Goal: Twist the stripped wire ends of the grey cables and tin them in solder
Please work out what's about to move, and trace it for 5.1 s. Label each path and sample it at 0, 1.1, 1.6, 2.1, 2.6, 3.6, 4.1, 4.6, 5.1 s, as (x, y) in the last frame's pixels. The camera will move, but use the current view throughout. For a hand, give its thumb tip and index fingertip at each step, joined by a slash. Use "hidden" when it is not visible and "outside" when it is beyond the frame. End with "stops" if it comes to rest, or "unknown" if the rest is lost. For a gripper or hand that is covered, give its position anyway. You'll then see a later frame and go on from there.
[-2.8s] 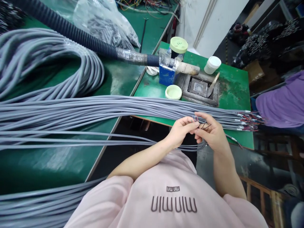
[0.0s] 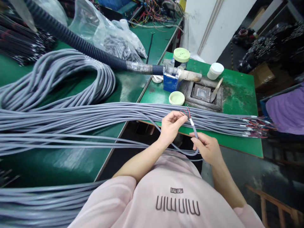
grey cable with stripped wire ends: (195, 133) (189, 132) (199, 147) (201, 147) (201, 142) (202, 117) (201, 113) (214, 108) (217, 108)
left hand: (187, 118)/(184, 118) (187, 113)/(183, 114) (196, 129)/(196, 130) (203, 129)/(199, 128) (199, 124)/(195, 125) unknown
right hand: (193, 138)/(189, 136) (188, 136)/(186, 131) (197, 126)/(189, 121) (205, 127)/(200, 125) (199, 123)/(197, 123) (184, 95)/(186, 98) (181, 95)/(182, 98) (196, 87)/(198, 89) (206, 89)/(207, 90)

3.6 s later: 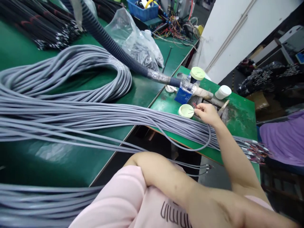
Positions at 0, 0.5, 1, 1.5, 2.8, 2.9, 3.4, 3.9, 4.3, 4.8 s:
grey cable with stripped wire ends: (210, 134) (208, 130) (221, 127) (221, 127) (225, 134) (224, 139) (212, 159) (213, 164) (211, 165) (209, 167)
right hand: (195, 110)/(196, 113) (190, 109)/(191, 111) (207, 104)/(208, 106) (213, 107)/(214, 108) (216, 113)/(217, 116) (215, 118)/(216, 120) (204, 136)/(204, 139) (211, 144)/(207, 132) (211, 147)/(207, 133) (212, 138)/(208, 143)

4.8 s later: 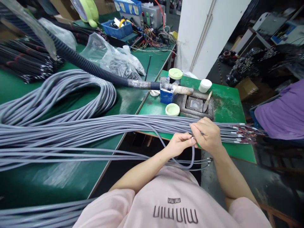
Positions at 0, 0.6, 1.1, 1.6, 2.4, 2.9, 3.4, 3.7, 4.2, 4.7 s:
grey cable with stripped wire ends: (193, 154) (189, 152) (187, 150) (185, 147) (203, 127) (199, 104) (191, 100) (190, 101) (189, 102) (204, 94)
left hand: (197, 141)/(197, 146) (191, 138)/(192, 141) (186, 133)/(189, 135) (183, 129)/(187, 130) (178, 121)/(181, 120) (159, 120)/(161, 118) stops
right hand: (192, 127)/(190, 132) (191, 126)/(191, 130) (189, 125)/(188, 127) (188, 123)/(187, 125) (194, 121)/(190, 114) (187, 101)/(182, 100) (177, 98)/(175, 100) (173, 99)/(173, 101) (173, 99)/(174, 102) (199, 92)/(199, 94)

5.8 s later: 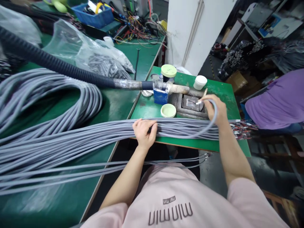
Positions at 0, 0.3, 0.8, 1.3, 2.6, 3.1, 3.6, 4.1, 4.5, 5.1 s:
grey cable with stripped wire ends: (214, 105) (201, 156) (195, 162) (193, 165) (191, 167) (206, 176) (186, 167) stops
grey cable with stripped wire ends: hidden hidden hidden hidden hidden hidden (211, 143) (223, 139) (195, 143) (200, 144)
left hand: (156, 125)/(157, 123) (187, 138)/(189, 134) (185, 135)/(187, 140) (185, 136)/(187, 140) (183, 135)/(187, 142) (197, 148)/(200, 144) (199, 139)/(198, 139) (204, 149)/(204, 142) (188, 130)/(188, 131) (190, 132)/(188, 127)
right hand: (204, 102)/(200, 101) (197, 145)/(194, 140) (194, 147)/(189, 141) (192, 149)/(189, 145) unknown

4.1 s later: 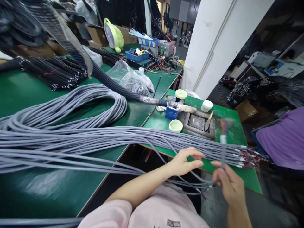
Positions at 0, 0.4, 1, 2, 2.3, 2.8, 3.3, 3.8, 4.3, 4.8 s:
grey cable with stripped wire ends: (223, 158) (196, 157) (200, 158) (199, 156) (197, 155) (194, 153) (205, 175) (206, 177) (201, 172) (205, 157)
left hand: (203, 164)/(204, 158) (191, 142)/(191, 144) (192, 144)/(191, 140) (190, 139)/(188, 141) (190, 140)/(189, 141) (190, 138)/(187, 139) (196, 153)/(197, 151) (197, 157)/(197, 156) (193, 148)/(192, 151) (177, 138)/(178, 136)
right hand: (221, 169)/(214, 163) (199, 169)/(193, 166) (198, 159)/(193, 156) (196, 156)/(191, 154) (195, 155)/(190, 153) (192, 154)/(188, 151) (197, 148)/(191, 154) (197, 149)/(191, 153) (194, 147)/(195, 150) (188, 132)/(192, 135)

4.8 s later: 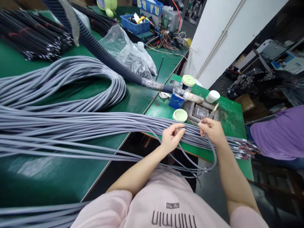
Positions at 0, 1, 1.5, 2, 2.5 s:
grey cable with stripped wire ends: (213, 151) (207, 132) (219, 129) (217, 130) (216, 131)
left hand: (185, 130)/(185, 127) (182, 135)/(185, 135) stops
right hand: (197, 124)/(200, 127) (184, 115)/(186, 117) (204, 110)/(207, 114) (206, 112)/(208, 116) (205, 113)/(207, 116)

